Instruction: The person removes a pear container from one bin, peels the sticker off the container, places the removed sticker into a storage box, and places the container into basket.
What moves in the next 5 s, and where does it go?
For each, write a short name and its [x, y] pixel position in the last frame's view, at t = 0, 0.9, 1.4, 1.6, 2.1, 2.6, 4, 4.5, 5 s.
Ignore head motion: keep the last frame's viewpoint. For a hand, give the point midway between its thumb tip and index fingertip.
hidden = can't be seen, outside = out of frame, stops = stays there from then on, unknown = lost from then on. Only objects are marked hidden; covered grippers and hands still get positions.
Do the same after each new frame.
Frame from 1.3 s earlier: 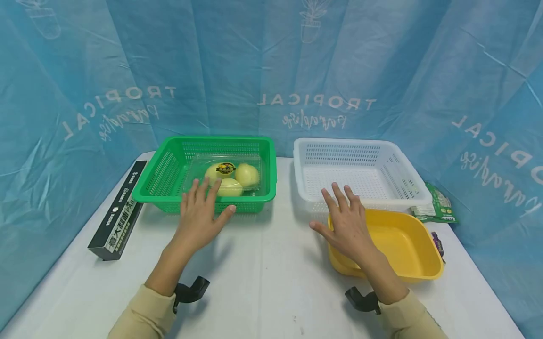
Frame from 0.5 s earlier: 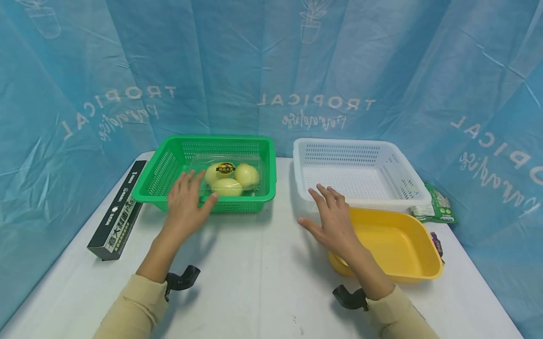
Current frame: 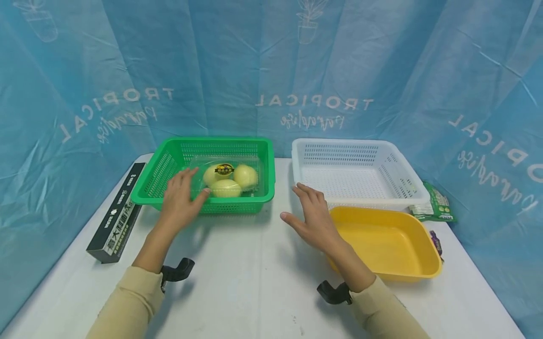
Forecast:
left hand: [198, 177] [193, 172] [196, 170] [196, 169] [192, 166] [190, 166] [193, 170] [192, 170] [190, 163]
right hand: [281, 200] [266, 193] [264, 190] [263, 189] stops

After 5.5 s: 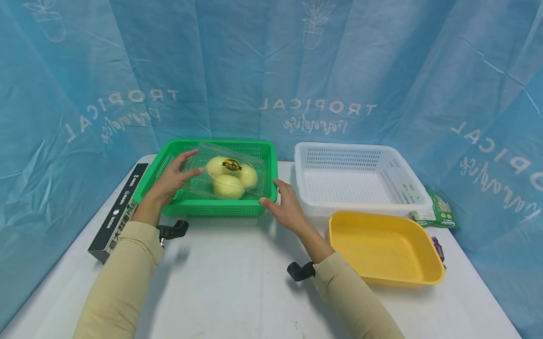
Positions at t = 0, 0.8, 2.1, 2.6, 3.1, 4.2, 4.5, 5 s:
clear plastic container of pears: [227, 173] [228, 171] [211, 163] [208, 164] [207, 174] [212, 227] [214, 239] [221, 253]
black and gold sticker: [232, 165] [235, 164] [211, 149] [210, 149] [210, 158] [214, 210] [215, 222] [224, 237]
left hand: [196, 159] [199, 158] [166, 148] [159, 151] [152, 163] [151, 218] [153, 231] [166, 244]

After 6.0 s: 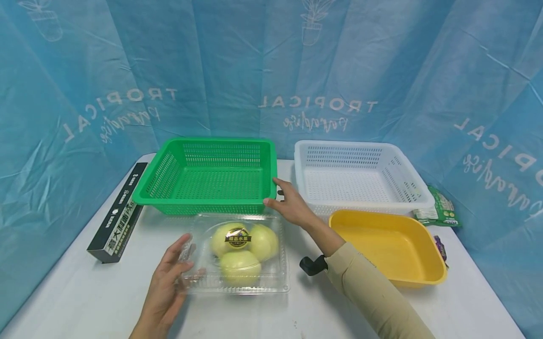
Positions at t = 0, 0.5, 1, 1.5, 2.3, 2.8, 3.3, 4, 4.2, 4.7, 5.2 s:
clear plastic container of pears: [236, 252] [243, 253] [247, 256] [246, 256] hidden hidden hidden [247, 256] stops
left hand: [186, 245] [195, 247] [199, 249] [204, 247] unknown
right hand: [263, 188] [263, 188] [263, 188] [263, 188] [265, 186] [262, 190] [246, 211] [238, 232] [237, 236] [234, 239] [234, 242]

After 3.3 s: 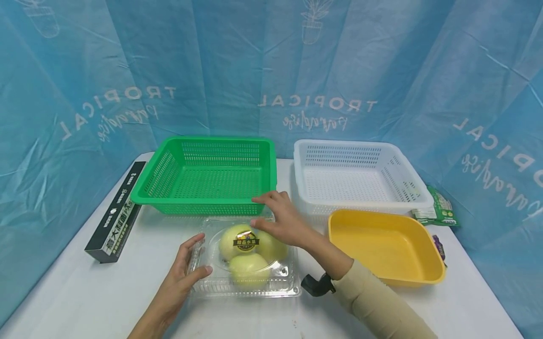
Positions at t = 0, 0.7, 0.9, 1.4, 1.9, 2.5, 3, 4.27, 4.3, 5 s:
right hand: [246, 211] [238, 232] [236, 236] [234, 239] [234, 242] [237, 242] [237, 241] [241, 246] stops

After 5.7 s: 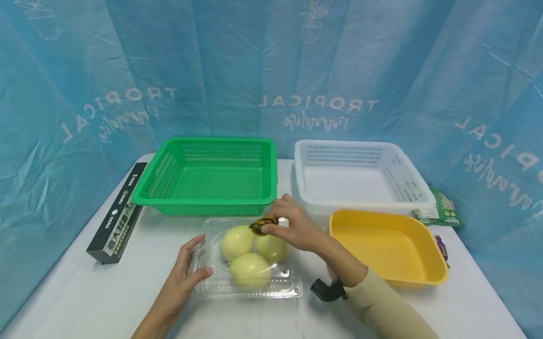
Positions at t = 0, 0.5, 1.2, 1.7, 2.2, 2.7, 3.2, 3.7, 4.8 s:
black and gold sticker: [263, 226] [294, 219] [337, 221] [359, 227] [370, 231] [372, 237] [370, 246] stops
right hand: [259, 229] [289, 223] [331, 225] [354, 231] [365, 234] [367, 239] [366, 247] [365, 250] [362, 247]

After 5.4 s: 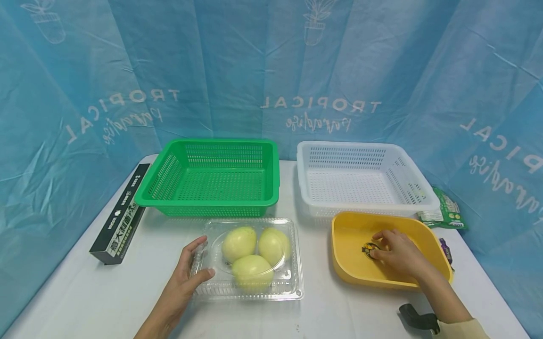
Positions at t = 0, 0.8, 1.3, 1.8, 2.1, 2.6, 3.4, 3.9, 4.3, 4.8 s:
right hand: [364, 247] [368, 235] [381, 225] [398, 209] [403, 199] [405, 190] [413, 189] stops

